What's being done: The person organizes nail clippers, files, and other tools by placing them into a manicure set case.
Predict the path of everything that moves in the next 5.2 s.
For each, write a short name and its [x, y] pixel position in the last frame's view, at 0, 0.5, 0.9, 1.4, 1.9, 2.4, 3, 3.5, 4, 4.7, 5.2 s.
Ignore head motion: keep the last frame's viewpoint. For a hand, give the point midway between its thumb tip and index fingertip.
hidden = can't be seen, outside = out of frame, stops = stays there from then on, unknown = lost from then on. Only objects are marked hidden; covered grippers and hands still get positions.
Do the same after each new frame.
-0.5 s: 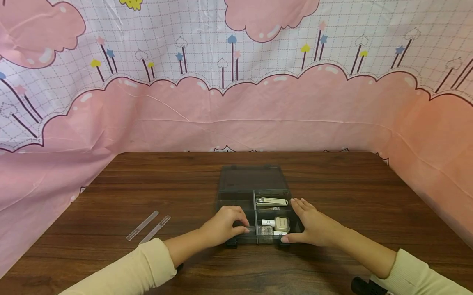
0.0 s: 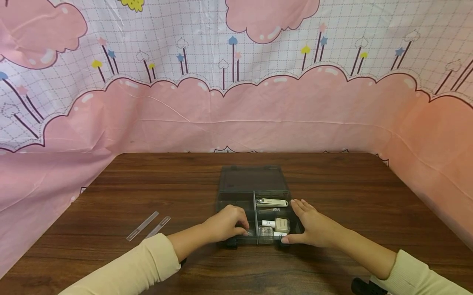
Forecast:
clear false nail tip: [175, 242] [175, 242] [175, 242] [175, 242] [175, 242] [175, 242] [175, 242] [176, 242] [180, 239] [193, 225] [213, 222]
left hand: [251, 232] [249, 222] [235, 210] [217, 213] [201, 219] [189, 234] [181, 242] [180, 241] [183, 239] [196, 225] [213, 222]

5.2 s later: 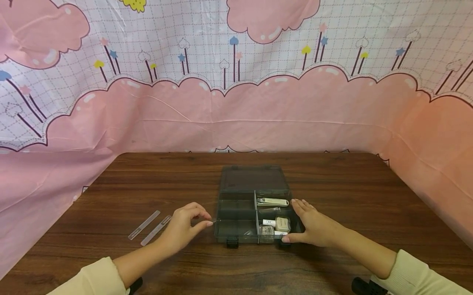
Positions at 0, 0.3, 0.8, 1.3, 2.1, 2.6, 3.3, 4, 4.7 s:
clear false nail tip: [214, 220] [224, 219] [235, 220] [235, 226] [233, 230] stops
left hand: [215, 221] [226, 220] [237, 221] [237, 223] [224, 208] [202, 204] [173, 204] [155, 222] [152, 240]

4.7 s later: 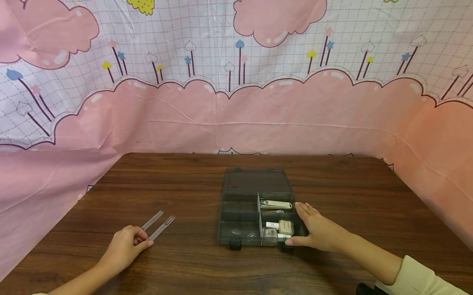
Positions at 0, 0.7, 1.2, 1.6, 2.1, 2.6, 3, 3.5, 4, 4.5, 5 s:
clear glass nail file: [160, 230] [162, 229] [165, 228] [167, 228] [173, 218] [189, 212] [204, 209] [217, 204] [232, 201] [241, 204] [239, 210]
left hand: [155, 240] [154, 236] [158, 234] [159, 232] [164, 223] [181, 216] [195, 214] [209, 207] [223, 202] [233, 203] [234, 208]

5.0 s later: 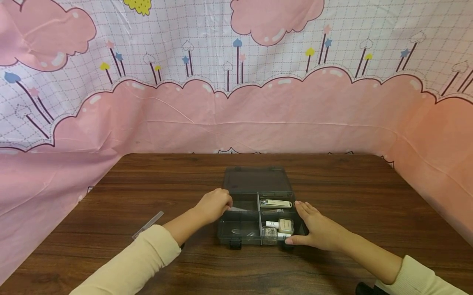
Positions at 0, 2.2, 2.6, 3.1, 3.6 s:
left hand: [234, 208] [191, 214] [179, 216] [162, 221] [151, 227]

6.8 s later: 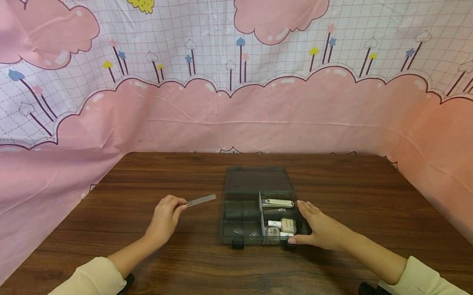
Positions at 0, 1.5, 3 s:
clear glass nail file: [199, 201] [237, 199] hidden
left hand: [191, 205] [228, 200] unknown

